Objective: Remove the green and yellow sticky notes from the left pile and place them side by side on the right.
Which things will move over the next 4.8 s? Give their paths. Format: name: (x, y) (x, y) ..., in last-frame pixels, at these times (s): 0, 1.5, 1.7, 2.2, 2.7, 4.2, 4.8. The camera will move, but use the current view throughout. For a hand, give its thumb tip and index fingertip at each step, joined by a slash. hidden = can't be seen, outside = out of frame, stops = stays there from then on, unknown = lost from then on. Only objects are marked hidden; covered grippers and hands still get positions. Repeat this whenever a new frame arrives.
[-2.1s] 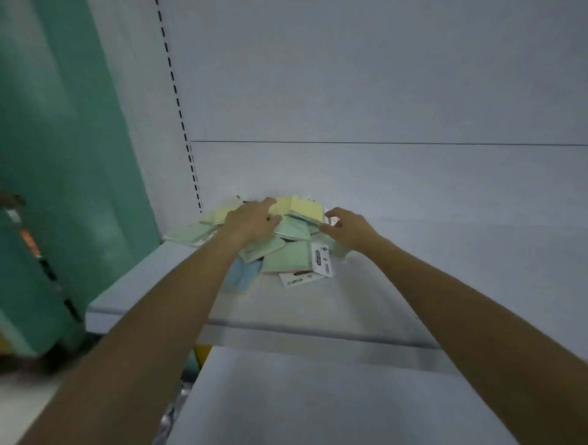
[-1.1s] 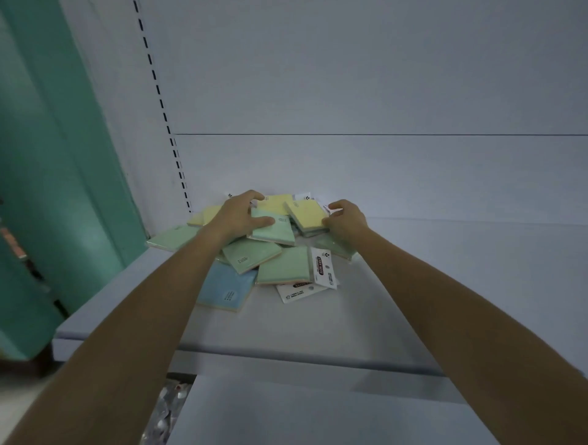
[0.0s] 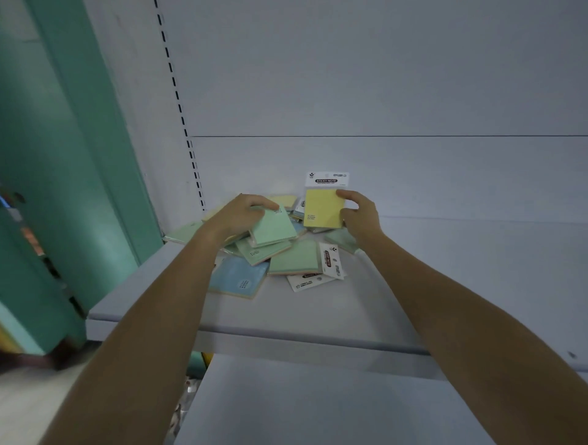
green sticky note pack: (273, 228) (426, 220) (513, 225) outside outside outside outside
yellow sticky note pack: (324, 206) (522, 229) outside outside outside outside outside
left hand: (258, 208)/(279, 206) (402, 217)/(416, 193) (484, 222)/(492, 198) outside outside outside (525, 217)/(489, 193)
right hand: (348, 216)/(335, 193) (560, 246)/(539, 216) outside outside outside outside outside/(571, 216)

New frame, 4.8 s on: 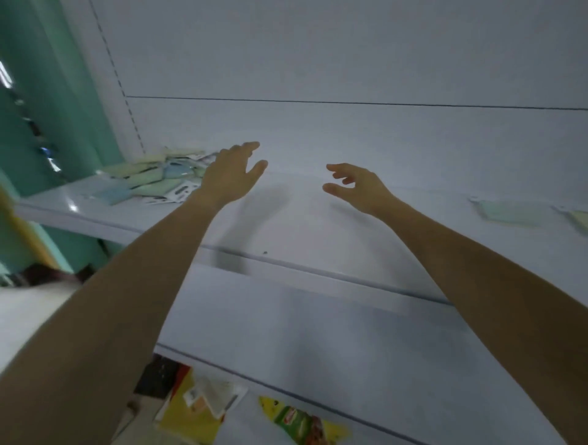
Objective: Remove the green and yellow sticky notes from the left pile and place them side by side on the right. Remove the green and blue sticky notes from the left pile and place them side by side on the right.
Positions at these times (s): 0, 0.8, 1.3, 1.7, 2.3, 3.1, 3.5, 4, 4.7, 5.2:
green sticky note pack: (145, 177) (145, 177) (145, 177) (145, 177) (130, 181) (123, 154) (148, 149) (228, 149) (371, 172) (372, 166)
blue sticky note pack: (178, 170) (178, 170) (178, 170) (178, 170) (175, 173) (178, 162) (194, 157) (285, 177) (425, 207) (412, 199)
left hand: (263, 161)/(255, 143) (122, 151)/(125, 142) (139, 164)/(143, 155) (143, 173)/(152, 166) (130, 176)/(127, 168) (123, 149)/(122, 142) (147, 143)/(151, 137) (216, 151)/(230, 133) (356, 175)/(367, 156) (358, 170)/(363, 153)
right hand: (324, 186)/(326, 168) (177, 156)/(181, 151) (165, 171)/(178, 165) (159, 175)/(181, 168) (156, 178)/(179, 176) (176, 158)/(183, 137) (197, 153)/(196, 139) (289, 177)/(293, 161) (446, 213)/(440, 188) (430, 206)/(426, 186)

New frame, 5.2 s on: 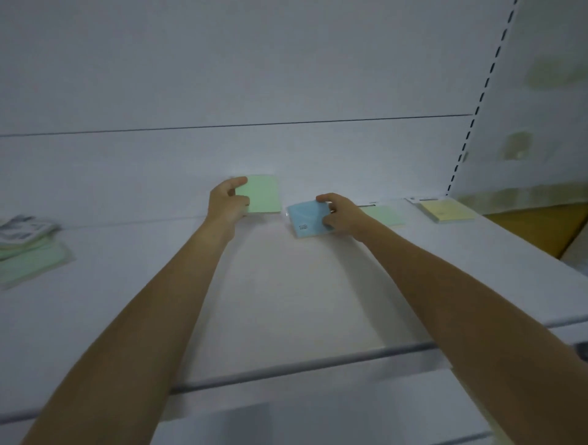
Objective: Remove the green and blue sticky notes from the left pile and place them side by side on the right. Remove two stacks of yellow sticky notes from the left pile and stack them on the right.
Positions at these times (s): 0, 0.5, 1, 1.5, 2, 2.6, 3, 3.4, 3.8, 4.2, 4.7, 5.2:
green sticky note pack: (260, 194) (252, 197) (285, 192) (363, 198) (379, 210) stops
left hand: (246, 201)/(246, 180) (242, 205)/(238, 184) (276, 200)/(273, 179) (358, 206)/(353, 186) (382, 207)/(370, 200) (383, 218)/(366, 206) (386, 201)/(371, 179) (213, 228)/(203, 212) outside outside outside outside
right hand: (328, 222)/(318, 201) (320, 221)/(313, 206) (336, 212)/(333, 193) (426, 247)/(432, 243) (429, 246)/(427, 227) (430, 245)/(428, 230) (417, 238)/(415, 209) (256, 256)/(252, 233) outside outside outside outside

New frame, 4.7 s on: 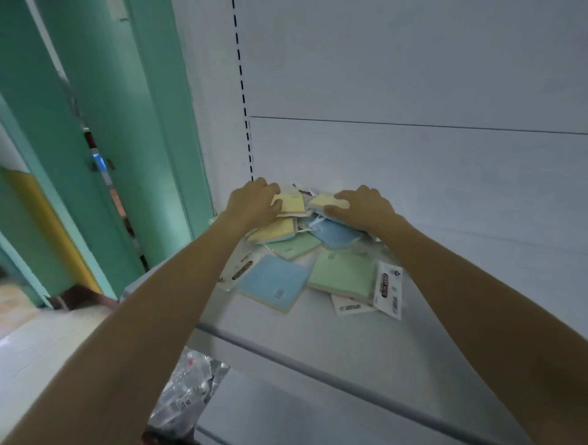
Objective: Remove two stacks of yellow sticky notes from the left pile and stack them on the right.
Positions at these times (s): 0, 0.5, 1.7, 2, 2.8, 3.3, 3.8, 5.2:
yellow sticky note pack: (290, 203) (294, 202) (271, 196) (272, 194) (276, 186) (436, 201) outside outside
yellow sticky note pack: (328, 202) (331, 209) (329, 216) (327, 215) (331, 206) (546, 251) outside outside
left hand: (281, 196)/(277, 187) (291, 199)/(281, 193) (258, 182)/(252, 163) (259, 193)/(245, 183) (270, 195)/(272, 172) (433, 217)/(437, 184) outside outside
right hand: (328, 206)/(335, 195) (334, 212)/(333, 208) (325, 224)/(353, 196) (337, 220)/(354, 173) (348, 216)/(346, 190) outside/(564, 218) outside outside

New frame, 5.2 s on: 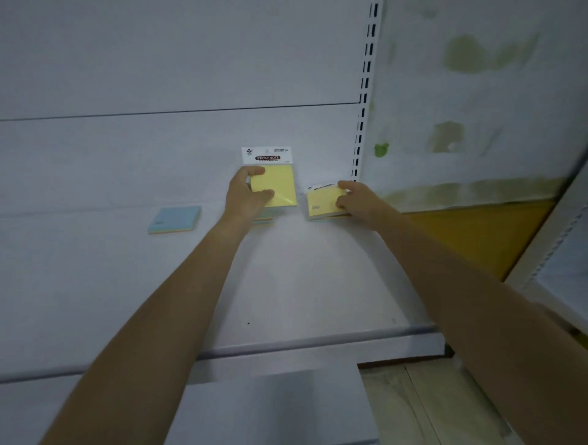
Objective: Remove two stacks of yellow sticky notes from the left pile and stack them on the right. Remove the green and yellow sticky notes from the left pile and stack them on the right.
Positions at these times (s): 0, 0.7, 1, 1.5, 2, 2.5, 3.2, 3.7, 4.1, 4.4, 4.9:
yellow sticky note pack: (273, 184) (306, 185) (315, 184) (329, 196) (333, 200) (334, 195) stops
yellow sticky note pack: (326, 201) (337, 206) (337, 206) (337, 206) hidden hidden hidden hidden hidden hidden hidden
left hand: (272, 193)/(265, 171) (305, 191)/(296, 171) (315, 189)/(305, 169) (329, 192)/(317, 179) (332, 195)/(322, 188) (315, 175)/(302, 162) outside outside outside outside outside
right hand: (338, 200)/(338, 182) (357, 194)/(358, 180) (336, 216)/(360, 196) (337, 230)/(360, 210) (337, 230)/(359, 215) (337, 211)/(364, 184) outside outside outside outside outside

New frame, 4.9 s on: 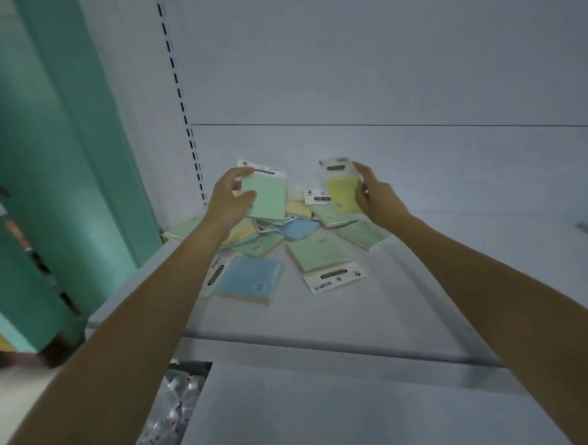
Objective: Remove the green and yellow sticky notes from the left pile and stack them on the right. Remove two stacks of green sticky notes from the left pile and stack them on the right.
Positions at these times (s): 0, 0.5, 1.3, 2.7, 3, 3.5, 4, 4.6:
green sticky note pack: (264, 195) (319, 193) outside outside outside stops
yellow sticky note pack: (344, 192) (396, 213) outside outside outside outside outside hidden
left hand: (253, 192)/(254, 167) (306, 189)/(310, 167) outside outside outside outside outside (545, 240)/(514, 210)
right hand: (360, 187)/(353, 161) (420, 201)/(405, 191) outside outside outside outside outside (577, 217)/(547, 190)

